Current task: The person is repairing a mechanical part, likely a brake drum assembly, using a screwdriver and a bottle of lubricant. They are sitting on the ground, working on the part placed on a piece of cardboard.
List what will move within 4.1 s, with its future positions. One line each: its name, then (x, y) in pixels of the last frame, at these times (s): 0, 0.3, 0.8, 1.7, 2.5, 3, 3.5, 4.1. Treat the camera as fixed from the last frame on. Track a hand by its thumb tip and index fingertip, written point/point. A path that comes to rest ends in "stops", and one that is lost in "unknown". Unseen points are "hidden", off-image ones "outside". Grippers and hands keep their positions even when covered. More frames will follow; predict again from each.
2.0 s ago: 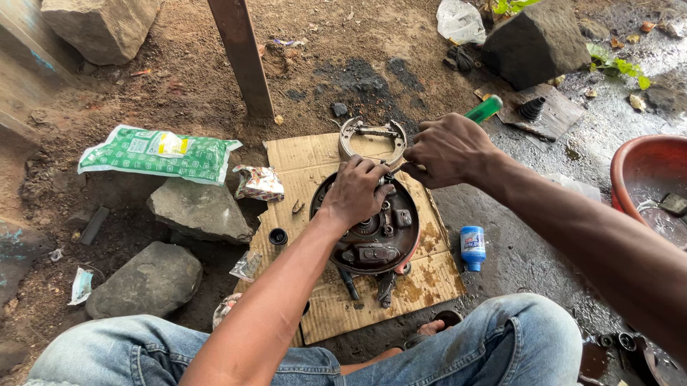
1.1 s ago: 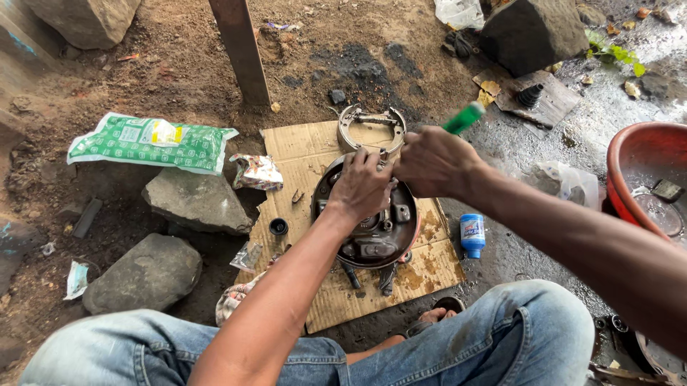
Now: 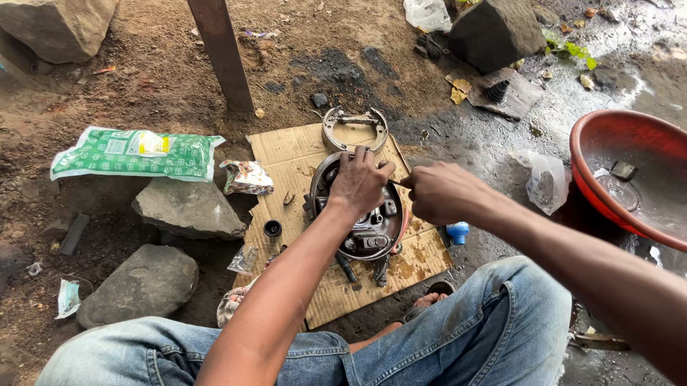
green-handled screwdriver: (413, 188) (408, 190) (414, 191) (405, 170) (402, 162) (429, 179) (436, 181) (418, 172)
round brake backing plate: (359, 210) (359, 208) (364, 211) (365, 219) stops
left hand: (372, 186)/(376, 177) (375, 181)/(385, 168) (382, 174)/(380, 167) (384, 174)/(375, 169) (380, 172)/(363, 177) (378, 176)/(360, 179) (374, 175)/(357, 181) (367, 177)/(361, 177)
right hand: (431, 196)/(410, 186) (414, 202)/(408, 200) (410, 207)/(410, 203) (390, 176)/(387, 173) (388, 180)/(387, 171) (434, 188)/(435, 189) (437, 183)/(459, 195) (443, 156)/(460, 172)

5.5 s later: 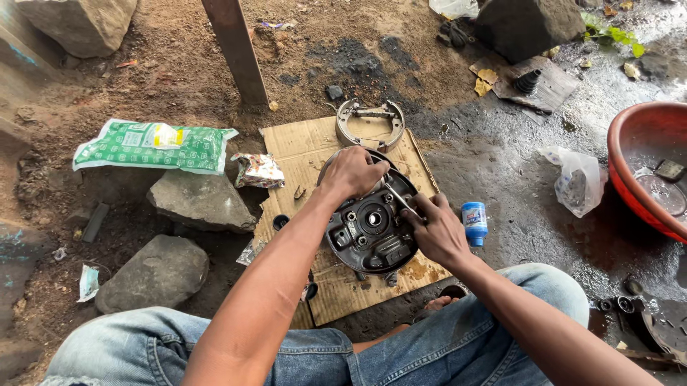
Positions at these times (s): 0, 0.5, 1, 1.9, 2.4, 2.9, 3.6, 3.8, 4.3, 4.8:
green-handled screwdriver: (408, 208) (408, 209) (421, 212) (420, 211) (434, 222) (445, 198) (410, 181) (413, 178) (434, 181) (356, 195)
round brake backing plate: (372, 221) (373, 220) (375, 222) (377, 222) (378, 235) (380, 234) (386, 237) (389, 236) (387, 242) (383, 241)
small metal piston with rubber boot: hidden hidden hidden hidden hidden hidden (405, 190) (409, 189) (409, 181) (342, 200)
left hand: (379, 169)/(363, 179) (379, 168)/(363, 174) (377, 170)/(363, 170) (402, 180)/(387, 171) (398, 193)/(394, 185) (401, 190)/(385, 186) (385, 212)/(386, 184) (387, 213)/(384, 181) (389, 217)/(375, 179) (298, 193)/(307, 202)
right hand: (405, 211)/(411, 204) (407, 214)/(410, 206) (425, 215)/(432, 214) (423, 221)/(424, 211) (444, 228)/(444, 223) (420, 209)/(422, 203) (403, 201)/(395, 184) (405, 199)/(396, 183) (414, 184)/(404, 181) (340, 203)/(336, 204)

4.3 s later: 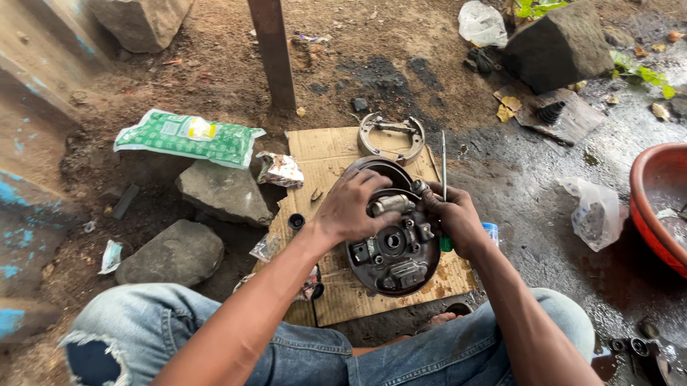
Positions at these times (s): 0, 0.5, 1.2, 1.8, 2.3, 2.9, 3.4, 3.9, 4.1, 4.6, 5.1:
green-handled screwdriver: (444, 191) (368, 195) (404, 187) (377, 195) (377, 195) (376, 198) (373, 202) (372, 202) (376, 204) (372, 207) (346, 223)
small metal piston with rubber boot: (421, 189) (355, 199) (393, 196) (358, 210) (362, 212) (359, 215) (352, 223) (345, 226) (342, 223) (334, 219) (295, 202)
small rubber seal ring: hidden hidden hidden (327, 211) (329, 212) (337, 215) (344, 223) (341, 226) (338, 222) hidden hidden
left hand: (397, 219)/(388, 182) (314, 188)/(321, 198) (305, 283)/(310, 275) (339, 212)/(332, 215) (340, 224)/(336, 202) (353, 229)/(347, 215) (346, 237)/(344, 222) (357, 242)/(343, 231) (344, 234)/(337, 234) (333, 227)/(329, 228) (303, 199)/(289, 203)
right hand: (425, 192)/(415, 189) (352, 201)/(348, 203) (390, 197)/(391, 194) (354, 212)/(349, 203) (360, 211)/(352, 205) (361, 216)/(351, 211) (354, 223)/(355, 218) (351, 225)/(354, 221) (350, 224)/(355, 220) (345, 226)/(345, 222) (349, 229)/(352, 232)

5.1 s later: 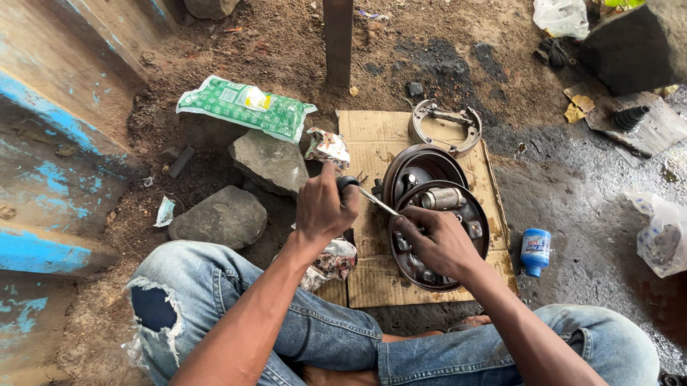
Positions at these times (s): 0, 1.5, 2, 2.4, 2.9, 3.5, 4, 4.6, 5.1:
green-handled screwdriver: (395, 213) (382, 227) (395, 224) (387, 229) (392, 224) (453, 200) (438, 182) (411, 186) (436, 199)
small metal piston with rubber boot: (347, 186) (358, 194) (356, 202) (355, 204) (351, 206) (378, 225) (355, 191) (383, 197) (362, 187)
left hand: (356, 184)/(340, 186) (369, 193)/(346, 183) (361, 208)/(352, 206) (360, 204)/(355, 208) (356, 207)/(349, 220) (377, 233)/(366, 247) (359, 208)/(353, 208) (372, 191)/(373, 194) (364, 191)/(360, 183)
right hand: (398, 219)/(400, 224) (378, 234)/(375, 222) (397, 235)/(391, 219) (388, 239)/(383, 226) (401, 236)/(388, 214) (464, 269)/(406, 204) (419, 195)/(419, 174) (389, 191)/(382, 189) (414, 189)/(411, 194)

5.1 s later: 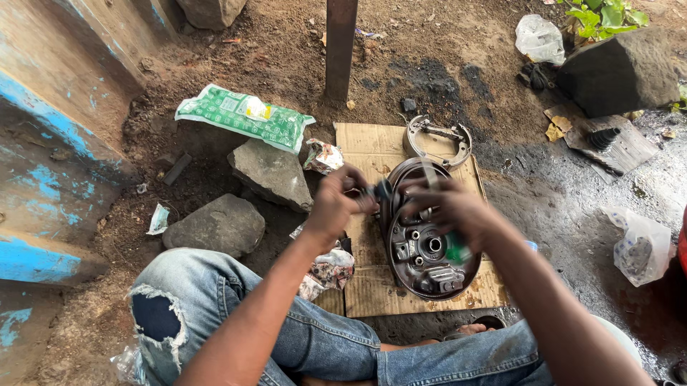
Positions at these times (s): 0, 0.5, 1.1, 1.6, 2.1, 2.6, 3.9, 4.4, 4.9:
green-handled screwdriver: (440, 206) (543, 236) (485, 199) (441, 187) (431, 195) (441, 212) (426, 216) stops
small blue bottle: (530, 248) (519, 260) (469, 178) (392, 208) (386, 220) (382, 201) stops
blue bottle cap: hidden (517, 279) (464, 175) (411, 199) (405, 204) (413, 203) (400, 213) stops
left hand: (372, 197)/(369, 188) (356, 190)/(359, 175) (419, 219)/(405, 188) (402, 232)/(382, 209) (394, 243)/(380, 211) (387, 228)/(378, 189) (367, 214)/(378, 183) stops
right hand: (419, 195)/(415, 200) (508, 250)/(531, 258) (486, 168)/(459, 183) (414, 187)/(415, 199) (411, 209)/(406, 201) (422, 212)/(411, 197) (398, 225)/(393, 205) stops

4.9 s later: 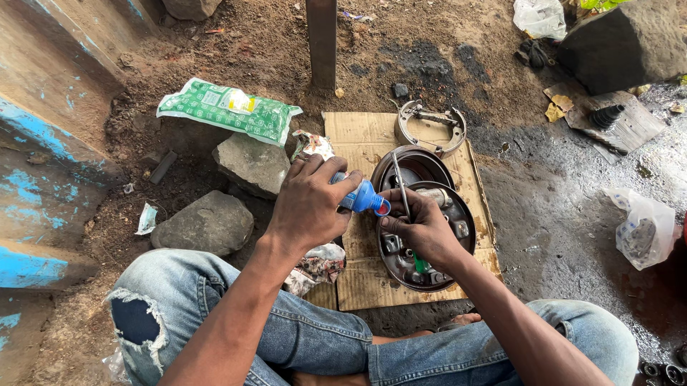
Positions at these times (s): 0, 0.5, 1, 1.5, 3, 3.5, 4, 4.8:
green-handled screwdriver: (407, 211) (407, 211) (407, 210) (408, 211) (497, 207) (497, 198) (478, 196) (490, 196)
small blue bottle: (354, 193) (356, 192) (357, 192) (355, 192) (334, 160) (332, 169) (334, 179) (334, 179)
blue bottle cap: (382, 208) (382, 208) (383, 207) (384, 206) (475, 199) stops
left hand: (345, 210)/(358, 178) (341, 207)/(359, 177) (341, 208)/(359, 177) (345, 206)/(356, 177) (343, 178)/(329, 156) (338, 187)/(321, 162) (307, 164)/(293, 149) (343, 164)/(329, 174)
right hand: (378, 222)/(374, 202) (378, 222)/(374, 201) (379, 221)/(375, 201) (380, 221)/(376, 200) (472, 206)/(478, 195) (477, 208)/(481, 190) (489, 214)/(470, 197) (486, 202)/(476, 187)

